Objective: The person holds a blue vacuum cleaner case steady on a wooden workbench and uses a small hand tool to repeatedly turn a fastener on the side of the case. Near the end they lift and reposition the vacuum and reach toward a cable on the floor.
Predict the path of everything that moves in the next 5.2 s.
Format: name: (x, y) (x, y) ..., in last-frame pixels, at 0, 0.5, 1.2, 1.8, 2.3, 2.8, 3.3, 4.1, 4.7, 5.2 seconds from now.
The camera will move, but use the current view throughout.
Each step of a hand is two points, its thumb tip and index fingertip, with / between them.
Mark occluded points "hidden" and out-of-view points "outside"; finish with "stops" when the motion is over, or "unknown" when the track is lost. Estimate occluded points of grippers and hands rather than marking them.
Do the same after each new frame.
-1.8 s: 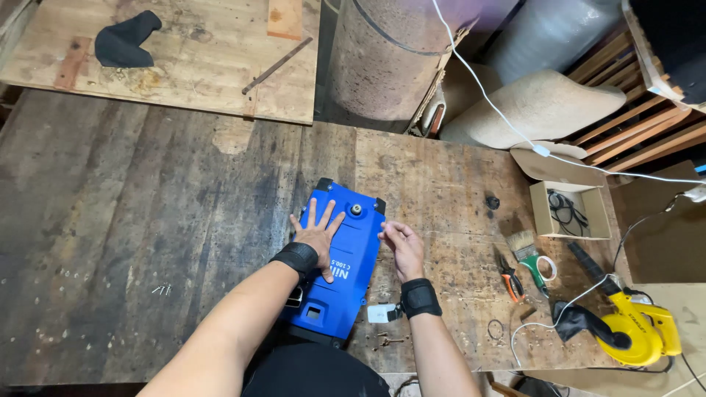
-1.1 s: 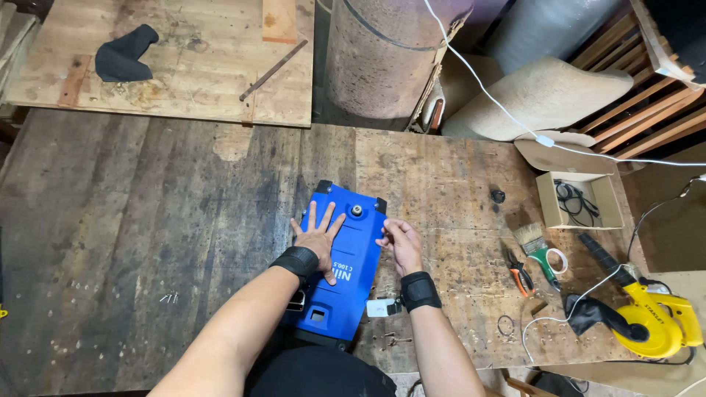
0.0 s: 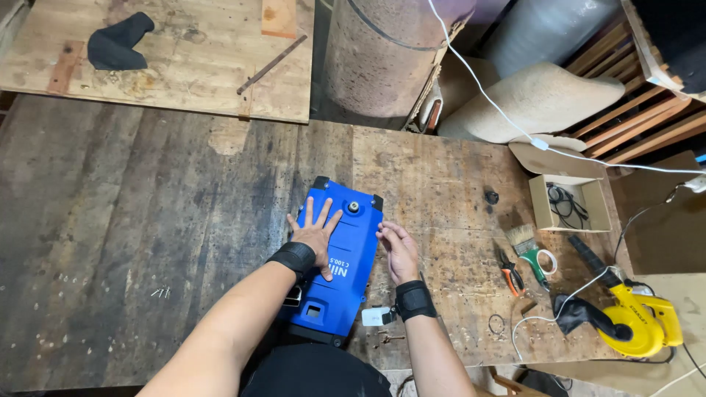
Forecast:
right hand: (388, 230)/(384, 224) (393, 217)/(381, 223) (397, 224)/(390, 227) (389, 220)/(385, 221) (391, 225)/(385, 223) (387, 218)/(379, 223) (406, 218)/(386, 219) (406, 218)/(386, 219) (383, 225)/(381, 222) (404, 218)/(393, 219)

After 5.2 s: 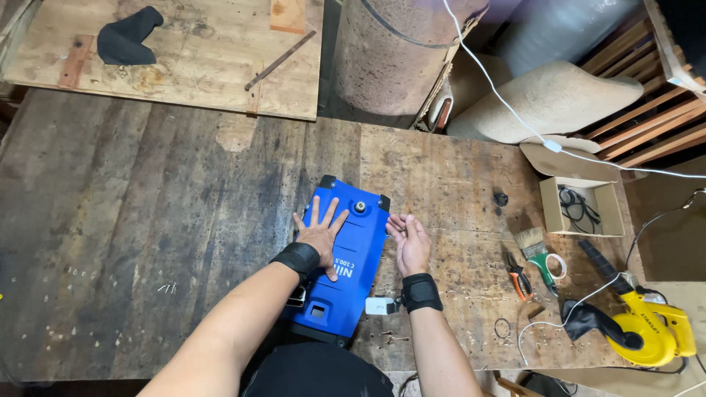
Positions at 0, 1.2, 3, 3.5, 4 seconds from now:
blue Nilfisk machine case: (336, 262) (327, 262) (326, 230) stops
small metal hex key: (396, 230) (406, 300) hidden hidden hidden
left hand: (333, 285)/(345, 210) (372, 241)/(379, 226) (139, 261)/(136, 258) (157, 250)/(160, 250) (147, 247)/(153, 244)
right hand: (412, 218)/(401, 218) (407, 282)/(403, 290) unknown

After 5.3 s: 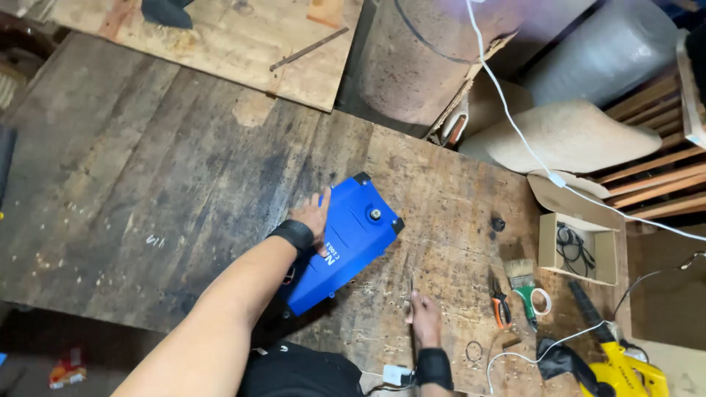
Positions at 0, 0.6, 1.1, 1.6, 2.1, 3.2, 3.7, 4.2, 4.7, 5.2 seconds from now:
blue Nilfisk machine case: (333, 245) (308, 288) (278, 306) stops
small metal hex key: hidden (392, 304) (364, 355) (357, 361) (363, 355) stops
left hand: (324, 257)/(325, 187) (294, 276)/(333, 235) (288, 279)/(310, 264) (329, 279)/(308, 254) (322, 279)/(306, 256) stops
right hand: (415, 292)/(409, 302) (397, 300)/(395, 308) (362, 357)/(366, 361) (362, 366)/(361, 361) (367, 359)/(365, 355) (364, 352)/(362, 347) (367, 357)/(365, 352) stops

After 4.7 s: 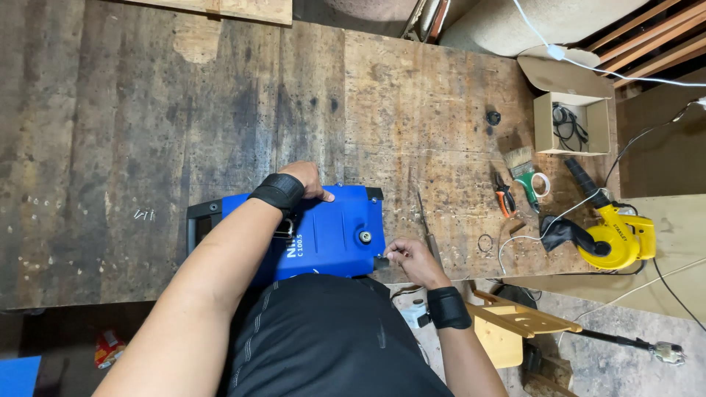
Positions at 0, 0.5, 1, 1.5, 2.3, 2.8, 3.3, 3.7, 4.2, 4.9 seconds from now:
small metal hex key: (384, 257) (385, 257) (385, 256) (385, 254) (384, 251) (381, 251) (385, 253) (384, 253) (376, 243) (363, 249)
right hand: (387, 256)/(387, 256) (389, 257)/(389, 256) (393, 256)/(391, 257) (387, 251)/(389, 252) (388, 251)/(386, 250) (382, 252)/(383, 247) (387, 255)/(403, 237) (383, 257)/(401, 239) (385, 250)/(376, 233) (377, 255)/(369, 247)

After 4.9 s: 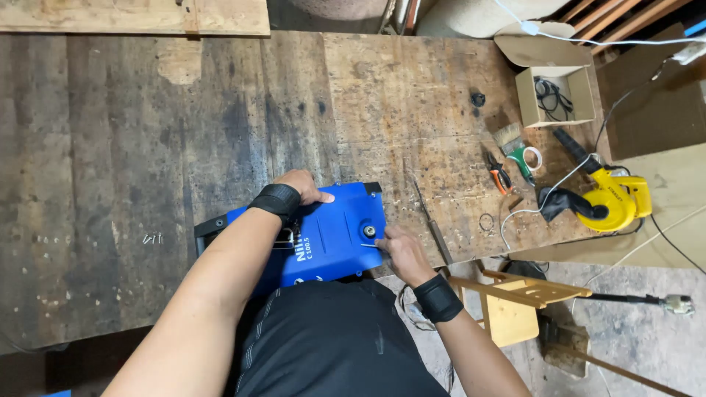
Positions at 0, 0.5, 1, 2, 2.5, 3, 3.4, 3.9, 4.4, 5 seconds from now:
small metal hex key: (370, 245) (366, 243) (368, 254) (390, 253) (396, 246) (395, 245) (394, 249) (392, 243) stops
left hand: (334, 200)/(306, 189) (332, 200)/(304, 190) (330, 200)/(305, 190) (332, 199)/(305, 191) (333, 199)/(304, 189) (333, 199)/(303, 190) (332, 197)/(303, 188) (334, 196)/(304, 188) (335, 196)/(306, 188) (322, 214)/(309, 177)
right hand: (383, 249)/(375, 242) (375, 253)/(372, 244) (377, 254)/(376, 248) (389, 260)/(395, 263) (404, 244)/(405, 245) (403, 243)/(405, 241) (400, 252)/(401, 249) (398, 242)/(398, 240) (392, 238)/(390, 241) (391, 234)/(398, 250)

